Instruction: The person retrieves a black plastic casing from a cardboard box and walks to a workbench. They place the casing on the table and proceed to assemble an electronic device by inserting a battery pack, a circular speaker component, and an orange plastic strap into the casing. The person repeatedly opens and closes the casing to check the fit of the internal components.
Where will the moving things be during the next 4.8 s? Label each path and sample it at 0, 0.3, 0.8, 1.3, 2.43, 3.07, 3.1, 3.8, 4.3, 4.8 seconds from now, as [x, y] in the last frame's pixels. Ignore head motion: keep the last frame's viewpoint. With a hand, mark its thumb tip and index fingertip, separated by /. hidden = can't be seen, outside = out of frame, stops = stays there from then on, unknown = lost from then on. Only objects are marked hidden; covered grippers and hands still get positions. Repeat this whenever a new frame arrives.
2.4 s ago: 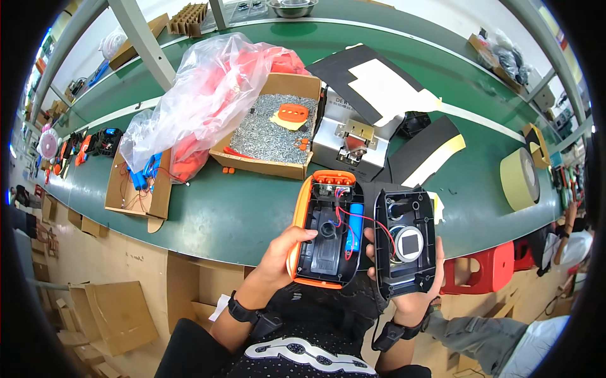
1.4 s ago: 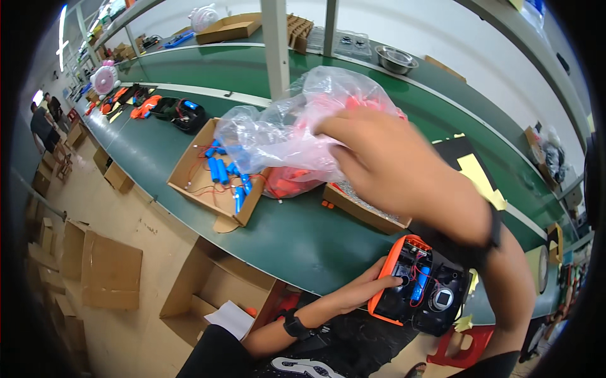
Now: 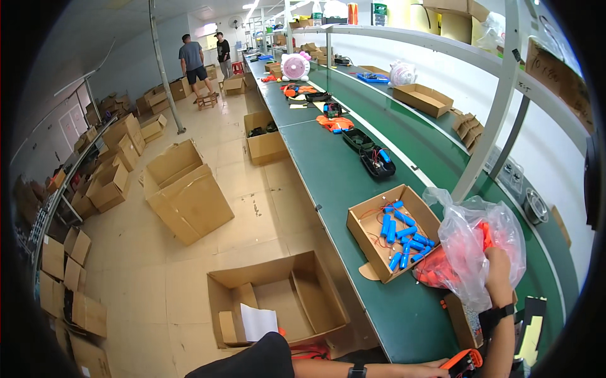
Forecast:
orange and black casing half with blue battery: [462, 365] outside outside outside outside outside outside outside outside outside
orange strap loop: hidden [506, 253] [474, 359] [466, 365] [467, 370] [456, 373] [456, 373] [450, 369] [444, 370] [454, 376]
left hand: [447, 375]/[458, 363] [440, 377]/[449, 363] [446, 373]/[459, 363] [452, 364]/[458, 362] [449, 374]/[453, 376] [449, 375]/[451, 377] [449, 375]/[452, 377] [450, 372]/[450, 376] [444, 374]/outside [447, 372]/[446, 374]
right hand: [484, 262]/[487, 254] [504, 264]/[516, 242] [477, 369]/[476, 364] [472, 369]/[484, 358] [461, 371]/[463, 364] [460, 374]/[460, 366] [460, 374]/[460, 366] [457, 376]/[461, 365] outside/[457, 372] outside

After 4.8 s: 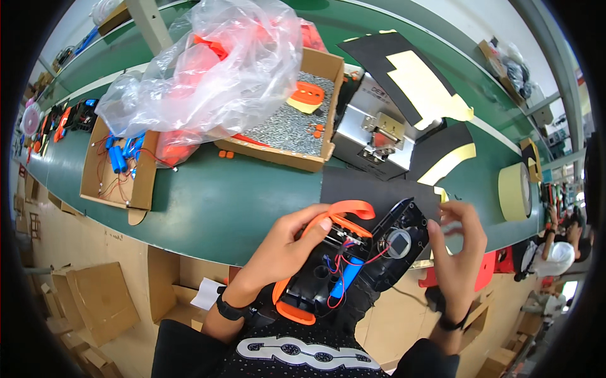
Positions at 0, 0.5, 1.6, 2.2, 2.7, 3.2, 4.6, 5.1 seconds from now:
orange and black casing half with blue battery: [324, 269] [323, 254] [347, 245] [356, 243] [349, 244] [339, 246] [358, 232] [347, 254]
black plastic casing half: [396, 246] [386, 231] [435, 246] [412, 247] [421, 237] [405, 235] [395, 233] [397, 231]
round speaker driver: [398, 243] [377, 229] [431, 246] [425, 240] [421, 236] [406, 233] [394, 239] [394, 240]
orange strap loop: [350, 209] [326, 184] [341, 165] [332, 174] [334, 173] [326, 171] [347, 152] [331, 178]
left hand: [329, 218]/[338, 212] [310, 206]/[319, 199] [298, 187]/[361, 189] [319, 201]/[346, 178] [311, 192]/[359, 185] [296, 193]/[349, 185] [329, 175]/[364, 164] [302, 203]/[354, 191]
right hand: [428, 227]/[443, 207] [372, 246]/[391, 225] [470, 262]/[434, 220] [414, 272]/[425, 211] [459, 247]/[439, 224] [426, 249]/[436, 229] [376, 268]/[423, 225] [394, 257]/[407, 226]

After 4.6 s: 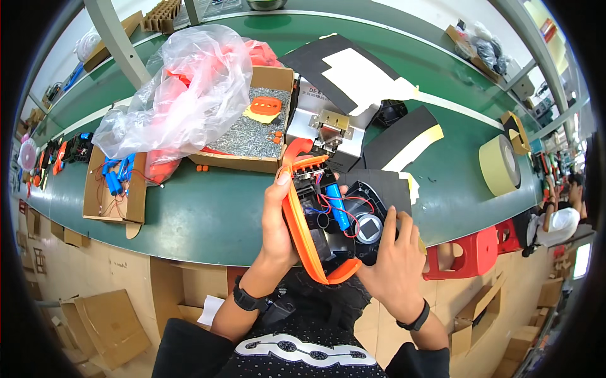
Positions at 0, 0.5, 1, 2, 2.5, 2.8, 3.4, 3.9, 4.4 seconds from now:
orange and black casing half with blue battery: [319, 220] [314, 244] [319, 228] [308, 238] stops
orange strap loop: [297, 149] [290, 176] [295, 160] [289, 170] stops
left hand: [280, 171]/[319, 159] [264, 200]/[316, 185] [268, 182]/[319, 170] [261, 193]/[316, 182] [267, 194]/[319, 183] [265, 194]/[319, 184] [267, 196]/[319, 185] [267, 198]/[314, 184] [261, 193]/[319, 185]
right hand: [355, 259]/[395, 211] [370, 245]/[375, 213] [376, 240]/[376, 211] [378, 239]/[370, 196] [378, 242]/[366, 212] [378, 240]/[367, 213] [383, 237]/[365, 218] [376, 238]/[363, 215] [379, 228]/[385, 201]

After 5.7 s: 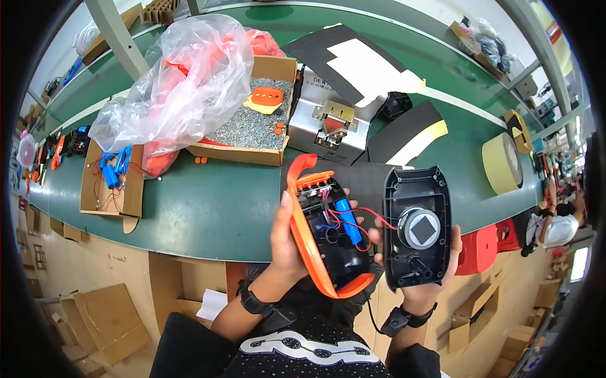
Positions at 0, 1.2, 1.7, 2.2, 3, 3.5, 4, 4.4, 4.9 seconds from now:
orange and black casing half with blue battery: [331, 234] [330, 227] [319, 219] [357, 238] stops
black plastic casing half: [417, 228] [415, 211] [422, 216] stops
round speaker driver: [419, 229] [354, 226] [379, 211] [374, 196] [380, 184] [382, 180] [382, 181] hidden hidden
orange strap loop: [301, 165] [303, 163] [293, 154] [330, 156] stops
black foam sheet with yellow backing: [409, 134] [409, 134] [409, 134] [409, 134] [405, 136] [401, 136] [403, 137] [416, 137] [423, 137]
left hand: [281, 191]/[330, 179] [292, 185]/[319, 171] [279, 172]/[292, 159] [390, 224]/[412, 173] [357, 195]/[387, 162] [366, 195]/[379, 163] [369, 198]/[385, 165] [367, 194]/[398, 163] [371, 195]/[408, 161]
right hand: [460, 224]/[407, 203] [425, 210]/[446, 193] [362, 210]/[382, 189] [397, 174]/[370, 186] [408, 152]/[407, 148] [413, 143]/[419, 132] [422, 127]/[430, 127] [444, 127]/[452, 121] [420, 161]/[425, 154]

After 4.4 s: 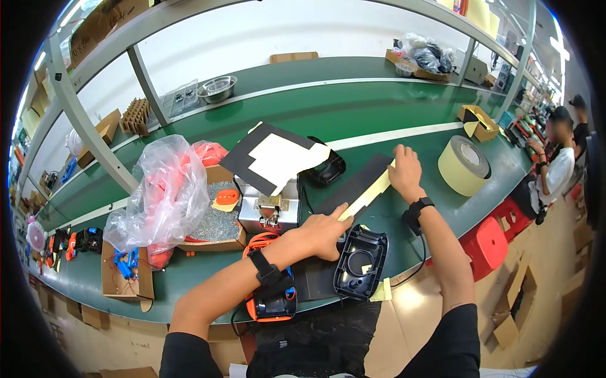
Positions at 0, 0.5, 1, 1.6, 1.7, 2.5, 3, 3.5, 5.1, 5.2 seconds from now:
round speaker driver: hidden hidden hidden hidden hidden [315, 279] [305, 291] [297, 298] [287, 309] [288, 309]
black foam sheet with yellow backing: [363, 187] [367, 185] [365, 182] [362, 185] [362, 184] [352, 196] stops
thin black foam strip: hidden hidden hidden hidden [386, 179] [342, 283] [325, 298] [319, 301] [310, 300] [311, 300]
left hand: [328, 252]/[350, 217] [333, 251]/[362, 211] [338, 248]/[364, 208] [339, 245]/[364, 207] [340, 243]/[354, 213] [308, 292]/[316, 272] [305, 296]/[308, 273] [320, 306]/[301, 279] [306, 308]/[296, 288] [306, 308]/[296, 289]
right hand: [391, 165]/[396, 156] [375, 206]/[378, 198] [373, 201]/[374, 192] [388, 184]/[387, 172] [387, 187]/[385, 175] [340, 290]/[358, 275] [326, 298]/[343, 285] [324, 300]/[347, 286] [300, 305]/[321, 284] [302, 307]/[322, 284]

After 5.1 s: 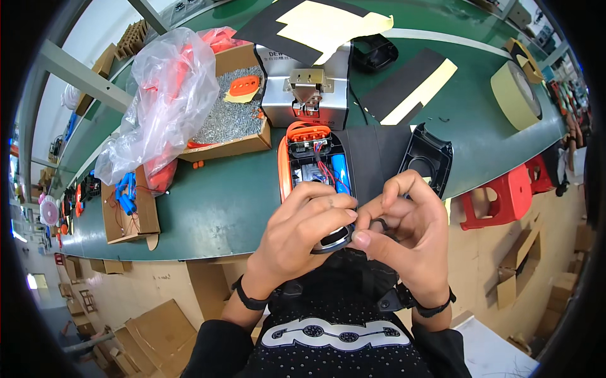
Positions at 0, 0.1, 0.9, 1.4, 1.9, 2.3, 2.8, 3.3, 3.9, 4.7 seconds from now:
round speaker driver: [332, 238] [333, 237] [310, 243] [301, 238] [296, 238] [296, 238] [289, 237] [275, 231] stops
thin black foam strip: [367, 226] [368, 226] [344, 247] [336, 247] [326, 250] [314, 248] [295, 248] [278, 242] stops
left hand: [354, 235]/[351, 208] [355, 235]/[352, 208] [346, 264]/[332, 242] [340, 269]/[326, 243] [320, 273]/[312, 246] [300, 264]/[301, 239] [272, 251]/[275, 244] [240, 235]/[250, 232] [244, 233]/[252, 233] [243, 243]/[248, 236]
right hand: [355, 235]/[386, 201] [357, 237]/[385, 201] [366, 225]/[379, 204] [350, 241]/[350, 230] [342, 250]/[345, 231] [329, 248]/[336, 234] [312, 251]/[322, 239] [309, 254]/[312, 241] [293, 257]/[301, 242] [305, 250]/[313, 233]

